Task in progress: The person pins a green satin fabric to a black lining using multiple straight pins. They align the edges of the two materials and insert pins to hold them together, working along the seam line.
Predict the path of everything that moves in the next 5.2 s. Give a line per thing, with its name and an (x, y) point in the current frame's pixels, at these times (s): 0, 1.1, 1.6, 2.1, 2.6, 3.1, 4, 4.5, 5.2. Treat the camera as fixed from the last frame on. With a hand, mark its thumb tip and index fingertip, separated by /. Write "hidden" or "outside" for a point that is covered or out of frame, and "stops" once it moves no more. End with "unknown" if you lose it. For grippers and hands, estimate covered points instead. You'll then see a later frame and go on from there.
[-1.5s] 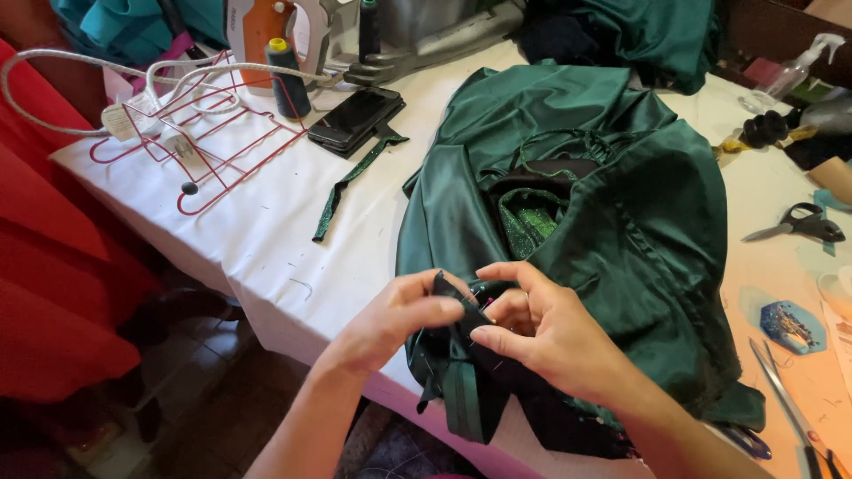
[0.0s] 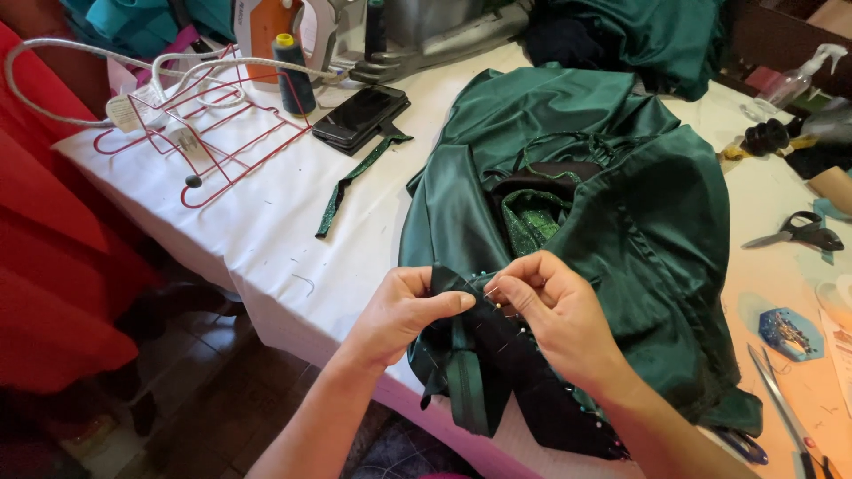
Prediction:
straight pin with ball head: (491, 291) (476, 294) (476, 287) (477, 281) (479, 288) (479, 292) hidden hidden (475, 267)
left hand: (475, 306)/(464, 308) (471, 298)/(453, 305) (469, 294)/(451, 304) (469, 313)/(460, 314) (465, 321)/(459, 317) (470, 321)/(463, 317) (458, 305)/(449, 315) (458, 298)/(424, 314) (457, 285)/(445, 296)
right hand: (503, 278)/(498, 276) (491, 305)/(488, 295) (488, 294)/(488, 293) (488, 279)/(485, 277) (486, 279)/(482, 281) (487, 282)/(484, 288) (470, 310)/(484, 310) (480, 296)/(488, 305) (593, 384)/(641, 376)

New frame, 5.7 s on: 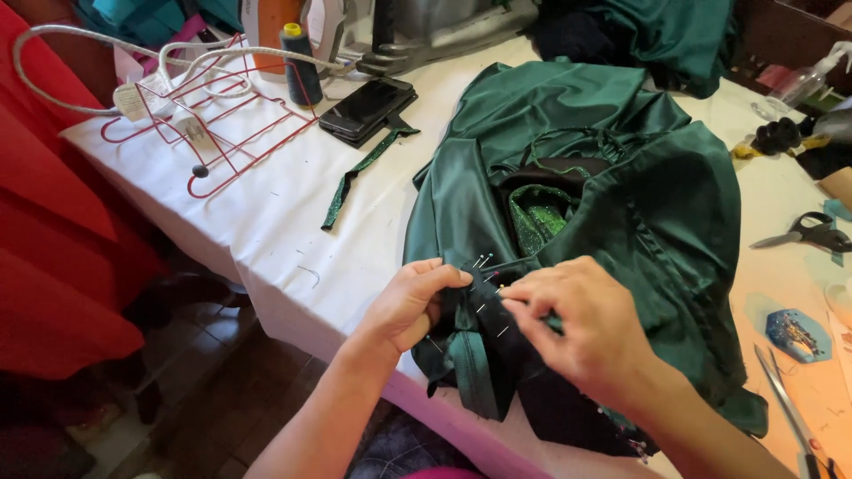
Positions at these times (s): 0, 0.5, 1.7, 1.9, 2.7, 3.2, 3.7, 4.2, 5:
left hand: (470, 277)/(453, 283) (472, 278)/(443, 284) (472, 279)/(459, 286) (471, 279)/(459, 285) (474, 280)/(458, 288) (471, 277)/(458, 285) (469, 276)/(458, 283) (466, 275)/(461, 283) (466, 274)/(471, 284)
right hand: (510, 305)/(533, 317) (506, 292)/(520, 303) (509, 282)/(537, 302) (520, 275)/(556, 296) (500, 284)/(521, 305) (536, 325)/(562, 325) (560, 311)/(599, 310) (748, 304)/(832, 311) (541, 328)/(562, 337)

